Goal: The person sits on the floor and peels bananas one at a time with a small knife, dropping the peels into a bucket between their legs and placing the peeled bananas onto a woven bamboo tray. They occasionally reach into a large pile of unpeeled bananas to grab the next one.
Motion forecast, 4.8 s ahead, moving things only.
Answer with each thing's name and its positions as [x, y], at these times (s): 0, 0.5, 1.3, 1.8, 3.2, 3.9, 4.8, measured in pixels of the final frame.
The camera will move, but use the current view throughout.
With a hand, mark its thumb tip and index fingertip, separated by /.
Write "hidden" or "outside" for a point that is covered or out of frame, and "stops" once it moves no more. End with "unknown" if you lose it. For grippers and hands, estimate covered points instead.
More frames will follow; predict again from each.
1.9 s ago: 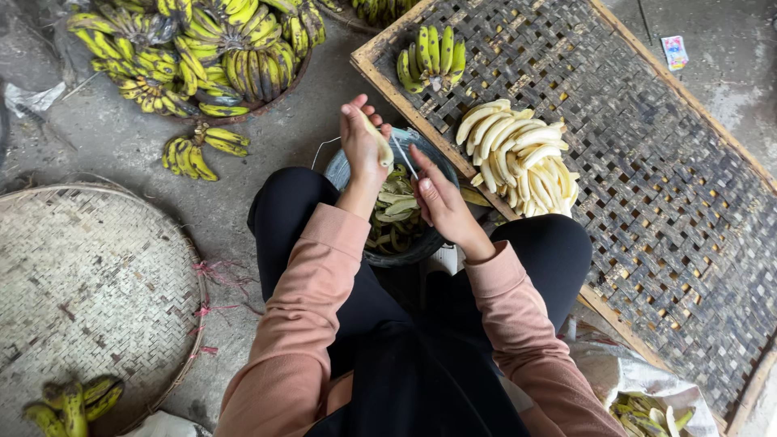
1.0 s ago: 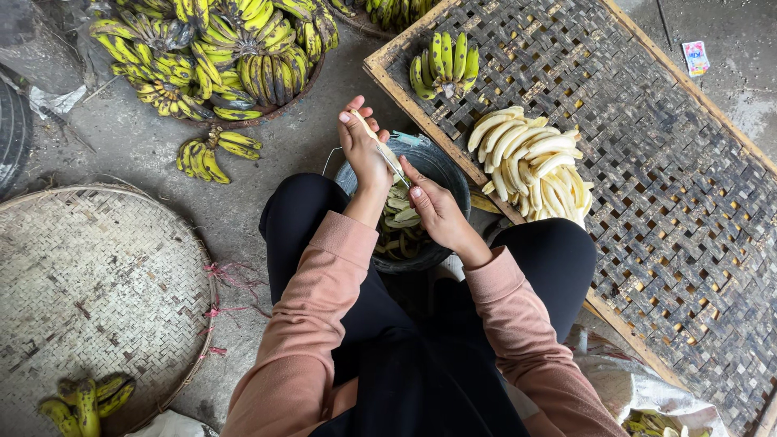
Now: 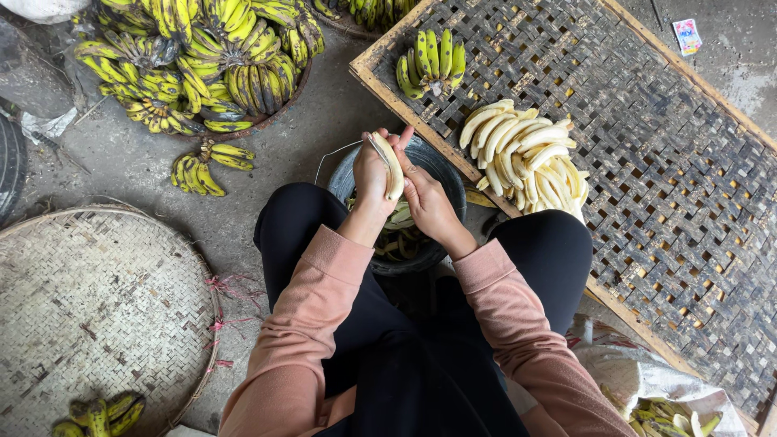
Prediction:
small knife: [391, 163] [404, 145] [628, 157] [602, 143] [427, 135] [416, 178] [429, 146]
banana: [390, 165] [399, 166] [462, 127] hidden hidden hidden hidden
banana: [458, 62] [458, 62] [458, 62] [467, 51] hidden [349, 120] [384, 139]
left hand: [368, 131]/[385, 133] [397, 130]/[414, 120] [523, 78]/[526, 63] [450, 65]/[444, 39] [400, 152]/[414, 135] [345, 114]/[332, 85] [394, 138]/[380, 113]
right hand: [400, 181]/[398, 149] [414, 173]/[419, 137] [612, 174]/[663, 161] [589, 164]/[633, 148] [432, 154]/[425, 143] [415, 160]/[422, 161] [413, 155]/[416, 144]

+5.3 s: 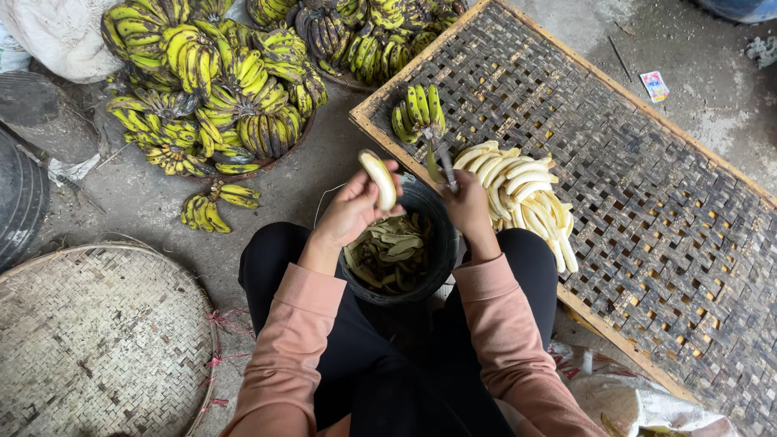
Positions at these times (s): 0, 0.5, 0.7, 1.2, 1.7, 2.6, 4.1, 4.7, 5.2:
small knife: [444, 164] [445, 175] [453, 174] [431, 183] [465, 179] [381, 206] [461, 179] [603, 194] [574, 255]
banana: [380, 178] [416, 183] [421, 187] [400, 204] [382, 193] [361, 174] [421, 184] hidden hidden
left hand: [379, 186]/[393, 168] [410, 189]/[414, 181] [411, 187]/[417, 180] [392, 185]/[403, 167] [383, 174]/[387, 164] [341, 150]/[354, 144] [440, 170]/[444, 164] [466, 116]/[458, 114] [402, 127]/[385, 120]
right hand: [435, 180]/[441, 168] [428, 174]/[424, 173] [437, 171]/[428, 176] [415, 186]/[413, 194] [442, 179]/[441, 184] [393, 219]/[383, 190] [460, 187]/[483, 150] [604, 193]/[636, 182] [610, 263]/[602, 234]

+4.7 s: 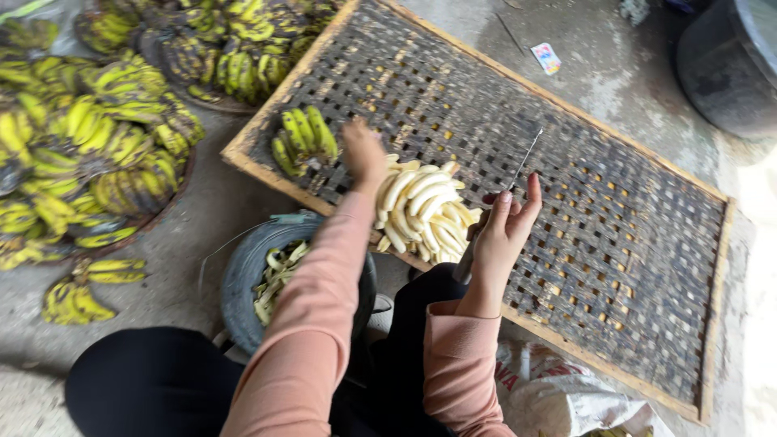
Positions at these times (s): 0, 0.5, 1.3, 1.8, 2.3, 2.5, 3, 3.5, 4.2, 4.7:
small knife: [507, 194] [498, 250] [434, 177] [304, 224] [337, 214] [339, 223] [305, 226] [290, 236] [335, 213] [349, 207]
banana: hidden hidden [309, 129] [310, 168] [312, 224] [277, 212] [260, 203] [270, 202] [314, 227] [315, 238]
left hand: [365, 125]/[357, 122] [303, 144]/[282, 140] [322, 132]/[302, 117] [298, 229]/[297, 209] [301, 228]/[308, 213] [271, 211]/[258, 194] [256, 203]/[252, 190] [271, 207]/[272, 186] [303, 220]/[310, 214] [323, 249]/[319, 212]
right hand: [508, 194]/[536, 176] [532, 250]/[519, 225] [437, 187]/[428, 178] [319, 241]/[321, 204] [350, 208]/[330, 233] [348, 208]/[326, 232] [313, 247]/[315, 200] [312, 255]/[300, 223] [310, 230]/[308, 211] [329, 213]/[328, 219]

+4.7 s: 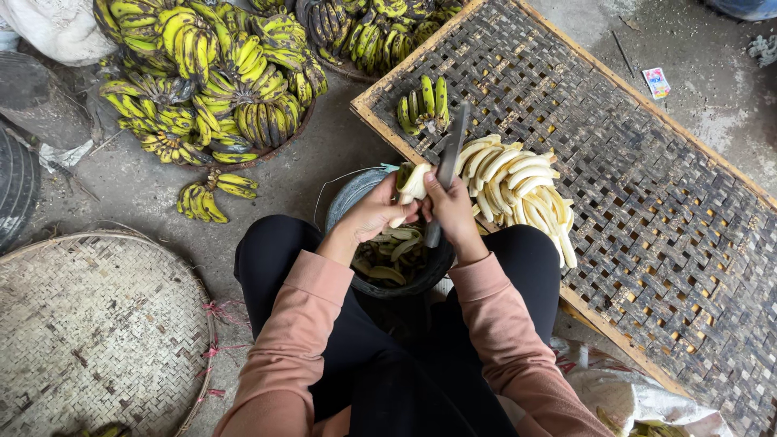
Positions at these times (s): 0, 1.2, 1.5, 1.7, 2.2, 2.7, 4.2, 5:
small knife: [447, 172] [376, 196] [376, 194] [377, 191] [377, 174] [501, 157] [550, 164] [521, 150]
banana: [408, 194] [364, 167] [362, 166] [368, 170] [384, 188] [440, 159] [460, 134] [460, 134]
left hand: [414, 205]/[416, 173] [342, 147]/[354, 139] [338, 147]/[356, 141] [344, 148]/[362, 148] [365, 162]/[379, 161] [456, 171]/[452, 157] [432, 97]/[417, 89] [424, 141]/[397, 123]
right hand: [428, 174]/[424, 180] [391, 217]/[385, 187] [390, 213]/[384, 184] [392, 209]/[388, 182] [391, 200]/[389, 169] [500, 179]/[527, 148] [541, 181]/[580, 163] [514, 167]/[546, 145]

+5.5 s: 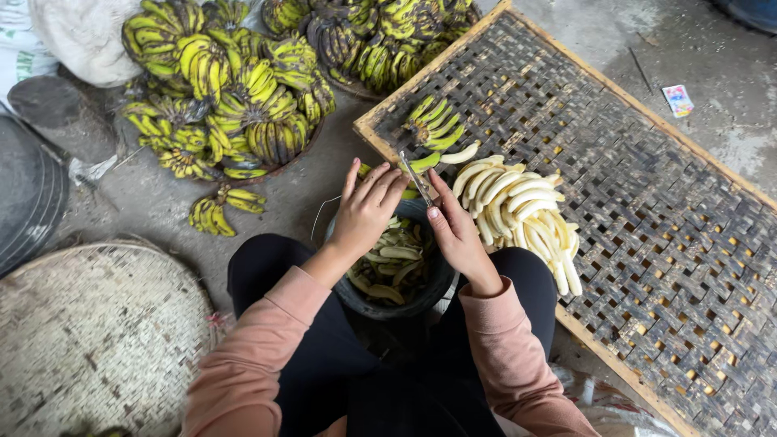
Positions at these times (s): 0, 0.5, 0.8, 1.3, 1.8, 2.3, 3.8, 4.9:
small knife: [420, 185] [411, 193] [417, 210] [431, 191] [451, 208] [435, 193] [420, 191] [360, 218]
banana: [386, 182] [375, 203] [377, 192] [395, 194] [332, 177] [398, 210] [353, 178] [351, 204]
left hand: [393, 195]/[401, 177] [392, 212]/[400, 194] [384, 198]/[377, 174] [402, 206]/[397, 188] [339, 176]/[334, 164] [416, 214]/[410, 197] [331, 167]/[337, 150] [337, 176]/[354, 180]
right hand: [427, 210]/[433, 173] [419, 212]/[414, 199] [429, 196]/[413, 218] [405, 204]/[413, 184] [432, 194]/[428, 197] [414, 201]/[414, 201] [421, 208]/[417, 189] [377, 238]/[371, 208]

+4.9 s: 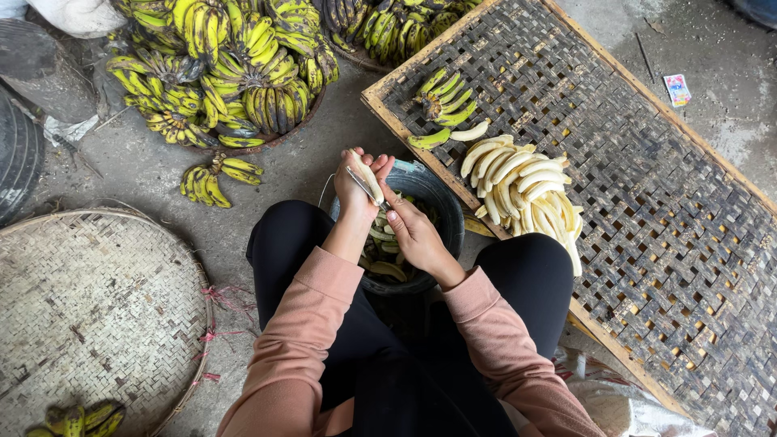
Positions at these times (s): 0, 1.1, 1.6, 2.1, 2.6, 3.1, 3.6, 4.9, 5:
small knife: [370, 193] [536, 165] [525, 159] [427, 155] [412, 161] [437, 162] [418, 210] [433, 162] [437, 165]
banana: [365, 177] [455, 138] [468, 146] stops
banana: [430, 140] [430, 140] [436, 123] [423, 168] [426, 175] [428, 181] [323, 132] [380, 163] [396, 172]
left hand: [343, 149]/[361, 154] [459, 149]/[452, 135] [425, 135]/[418, 131] [416, 179]/[414, 154] [400, 175]/[404, 154] [409, 176]/[419, 162] [311, 131]/[298, 115] [371, 156]/[385, 153] [382, 159]/[393, 163]
right hand: [387, 215]/[382, 183] [526, 189]/[569, 153] [517, 181]/[560, 152] [434, 178]/[442, 142] [415, 179]/[425, 163] [442, 167]/[425, 179] [427, 184]/[407, 201] [423, 173]/[420, 170] [422, 177]/[412, 167]

